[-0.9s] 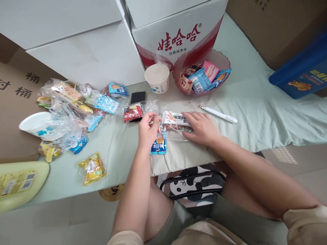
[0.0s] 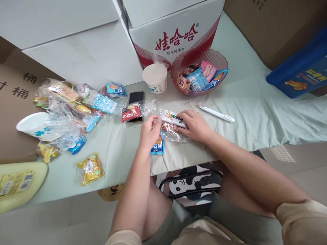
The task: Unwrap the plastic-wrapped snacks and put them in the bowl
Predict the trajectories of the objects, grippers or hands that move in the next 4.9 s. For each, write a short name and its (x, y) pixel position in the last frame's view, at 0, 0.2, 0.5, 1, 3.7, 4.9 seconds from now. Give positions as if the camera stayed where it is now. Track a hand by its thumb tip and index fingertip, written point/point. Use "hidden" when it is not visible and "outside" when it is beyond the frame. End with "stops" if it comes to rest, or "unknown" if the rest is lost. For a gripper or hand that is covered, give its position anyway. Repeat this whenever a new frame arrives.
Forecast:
white snack packet: (173, 119) (172, 116) (169, 115) (172, 112) (211, 74) (212, 75)
dark red snack packet with gold lettering: (171, 128) (172, 127) (175, 129) (175, 124) (191, 82) (193, 83)
clear plastic wrap: (173, 133) (174, 135) (175, 139) (174, 134) (188, 130) (168, 116)
left hand: (161, 118)/(161, 120) (164, 118)/(165, 119) (172, 123)/(170, 121) (167, 122)/(167, 128) (159, 117)/(164, 124) (119, 116)/(124, 121)
right hand: (178, 128)/(176, 119) (178, 131)/(175, 117) (174, 134)/(174, 116) (176, 124)/(173, 113) (193, 94)/(196, 80) (197, 113)/(198, 102)

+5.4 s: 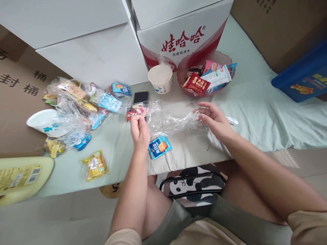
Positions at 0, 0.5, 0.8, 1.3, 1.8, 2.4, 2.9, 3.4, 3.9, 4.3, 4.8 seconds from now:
clear plastic wrap: (175, 120) (177, 119) (178, 122) (184, 126) (183, 122) (181, 133) (193, 139) (196, 131) (187, 110) (163, 49) hidden
left hand: (141, 116)/(144, 121) (143, 118)/(144, 121) (157, 125)/(153, 124) (173, 126)/(174, 124) (181, 124)/(182, 120) (168, 121)/(170, 128) (175, 137)/(179, 132) (185, 141)/(188, 128) (184, 112)/(182, 106) (176, 57)/(165, 39) (162, 84)/(162, 87)
right hand: (199, 115)/(197, 105) (202, 116)/(198, 114) (205, 124)/(195, 115) (188, 131)/(183, 118) (185, 120)/(185, 121) (195, 135)/(187, 133) (204, 108)/(195, 106) (196, 123)/(194, 125) (194, 114)/(188, 110) (194, 117)/(185, 104) (195, 109)/(186, 100)

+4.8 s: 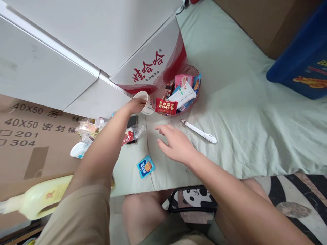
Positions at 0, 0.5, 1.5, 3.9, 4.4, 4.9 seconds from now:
pink translucent bowl of snacks: (180, 91) (179, 89) (208, 7) hidden hidden hidden
white rectangular bowl: hidden hidden hidden hidden (91, 129) (82, 125)
left hand: (144, 108)/(146, 110) (134, 91)/(134, 96) (222, 48)/(230, 27) (130, 156)/(124, 160) (117, 158)/(114, 160) (121, 158)/(120, 159)
right hand: (159, 140)/(153, 130) (178, 115)/(175, 118) (216, 102)/(214, 90) unknown

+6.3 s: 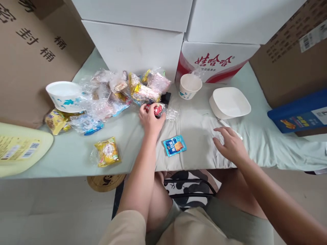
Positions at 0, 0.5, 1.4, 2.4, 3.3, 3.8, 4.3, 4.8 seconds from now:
red and white snack packet: (155, 110) (153, 113) (181, 120) (198, 132) (201, 132) (202, 132) (221, 133) (238, 105)
clear plastic wrap: (168, 113) (162, 114) (180, 121) (194, 131) (191, 127) (191, 145) (195, 141) (198, 143)
white utility knife: (225, 125) (228, 127) (211, 121) (248, 126) stops
left hand: (162, 114)/(157, 106) (160, 112)/(153, 108) (183, 115)/(175, 111) (202, 129)/(198, 128) (181, 115)/(178, 117) (192, 136)/(191, 129) (189, 119)/(185, 123) (201, 132)/(195, 124)
right hand: (215, 137)/(212, 131) (231, 138)/(230, 130) (215, 129)/(210, 128) (202, 138)/(201, 125) (220, 132)/(218, 131) (205, 144)/(203, 146) (213, 136)/(211, 128) (213, 138)/(221, 117)

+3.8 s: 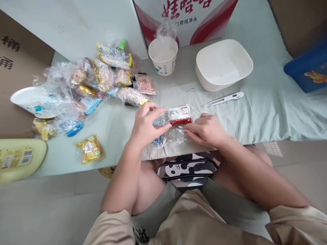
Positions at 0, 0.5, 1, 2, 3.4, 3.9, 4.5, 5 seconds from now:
red and white snack packet: (179, 115) (200, 113) (223, 68) stops
clear plastic wrap: (175, 131) (177, 126) (176, 129) (178, 107) (184, 137) (189, 137) (180, 117) (180, 118)
left hand: (167, 123)/(165, 115) (158, 103)/(155, 109) (163, 119)/(164, 108) (153, 118)/(141, 101) (149, 109)/(146, 112) (148, 106)/(159, 104) (174, 119)/(175, 110) (173, 115)/(165, 114)
right hand: (185, 129)/(186, 131) (188, 119)/(189, 108) (193, 120)/(201, 92) (204, 106)/(207, 91) (203, 114)/(199, 117) (188, 124)/(190, 128) (188, 113)/(189, 112) (192, 111)/(191, 111)

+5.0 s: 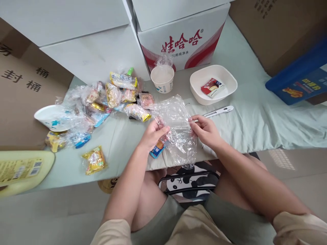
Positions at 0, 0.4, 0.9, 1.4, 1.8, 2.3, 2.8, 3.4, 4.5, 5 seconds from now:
clear plastic wrap: (178, 129) (176, 131) (175, 138) (179, 134) (177, 137) (173, 125) (169, 132) (154, 126) stops
pink snack in plastic wrap: (146, 100) (146, 100) (146, 100) (146, 100) (146, 100) (146, 100) (146, 100) (146, 100) hidden (188, 117)
left hand: (171, 127)/(164, 126) (163, 130)/(164, 128) (169, 132)/(164, 117) (175, 135)/(176, 127) (159, 129)/(163, 135) (162, 124)/(160, 121) (171, 128)/(166, 127) (145, 125)/(148, 123) unknown
right hand: (187, 123)/(188, 123) (193, 127)/(190, 130) (184, 132)/(185, 117) (183, 132)/(186, 133) (196, 126)/(190, 135) (188, 127)/(190, 126) (188, 131)/(179, 126) (182, 128)/(181, 129) (202, 121)/(196, 111) (186, 117)/(191, 116)

